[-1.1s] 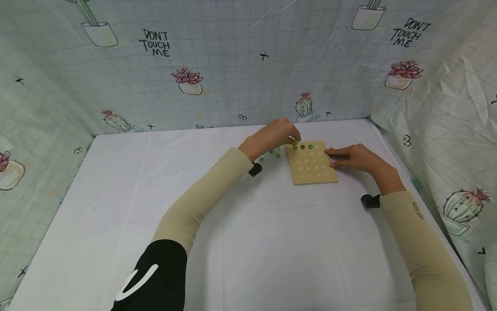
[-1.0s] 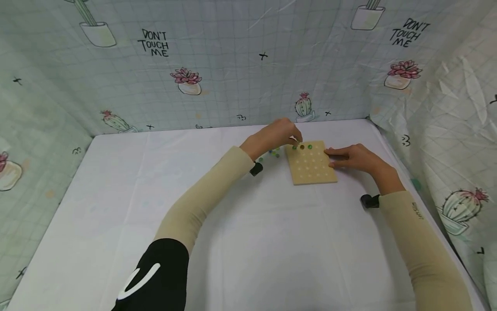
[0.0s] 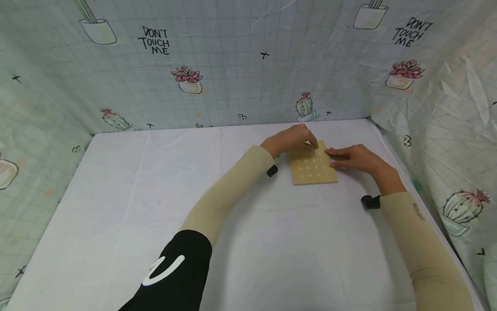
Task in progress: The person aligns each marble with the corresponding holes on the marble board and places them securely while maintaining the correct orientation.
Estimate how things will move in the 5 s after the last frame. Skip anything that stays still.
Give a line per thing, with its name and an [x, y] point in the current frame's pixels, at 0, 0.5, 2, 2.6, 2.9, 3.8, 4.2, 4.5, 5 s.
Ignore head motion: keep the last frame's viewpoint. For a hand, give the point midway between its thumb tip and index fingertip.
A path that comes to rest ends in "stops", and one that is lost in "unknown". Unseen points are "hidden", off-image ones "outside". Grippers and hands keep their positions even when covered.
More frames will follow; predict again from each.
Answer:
left hand: [314, 151] [322, 144] [320, 147] [294, 135] [280, 141] [280, 157] stops

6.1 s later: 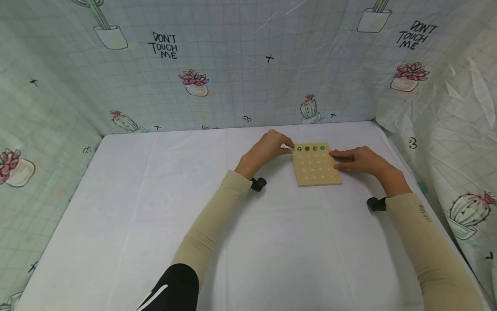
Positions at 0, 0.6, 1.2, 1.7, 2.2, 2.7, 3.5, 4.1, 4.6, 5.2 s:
left hand: [292, 151] [300, 152] [300, 154] [302, 154] [301, 154] [301, 155] [271, 149] [260, 161] [264, 163] [266, 163]

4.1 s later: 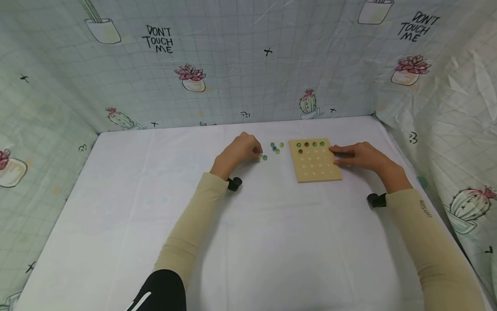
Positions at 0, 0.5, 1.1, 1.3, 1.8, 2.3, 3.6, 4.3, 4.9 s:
green glass marble: [265, 157] [265, 157] [265, 157] [265, 157] [265, 158] [269, 148] [292, 144] [303, 146] [308, 147]
left hand: [259, 158] [263, 160] [265, 160] [265, 159] [265, 160] [268, 152] [291, 146] [303, 149] [307, 147]

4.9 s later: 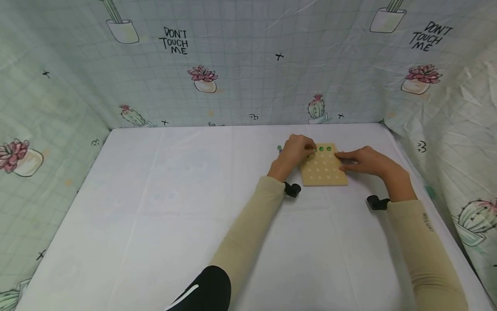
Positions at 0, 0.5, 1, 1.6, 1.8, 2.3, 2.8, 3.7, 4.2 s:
left hand: [315, 150] [315, 152] [315, 154] [315, 155] [315, 153] [302, 147] [284, 152] stops

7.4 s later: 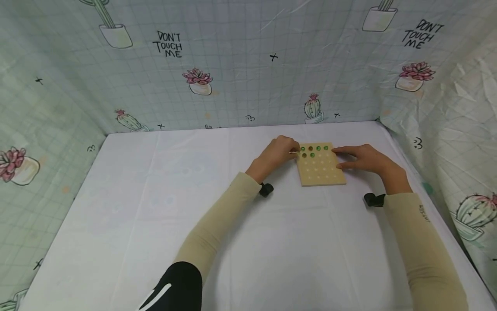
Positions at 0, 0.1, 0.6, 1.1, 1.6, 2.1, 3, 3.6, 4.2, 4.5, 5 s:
yellow-green glass marble: [298, 151] [300, 150] [308, 150] [317, 147] [320, 149] hidden hidden [320, 154] stops
left hand: [297, 154] [299, 154] [306, 152] [317, 148] [320, 149] [321, 152] [321, 153] [313, 146] [289, 143] [283, 147] [287, 148]

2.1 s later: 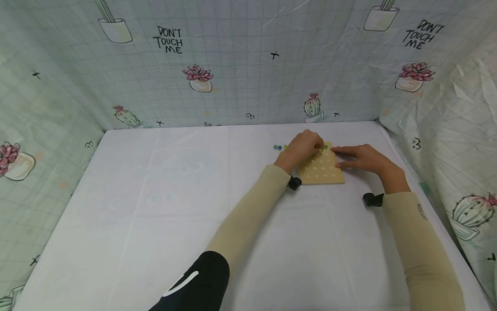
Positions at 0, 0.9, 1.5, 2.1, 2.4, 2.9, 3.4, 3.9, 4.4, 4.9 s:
left hand: [321, 151] [321, 152] [313, 144] [289, 142] [283, 145] [286, 147] [286, 148] [286, 148] [289, 146] [293, 145]

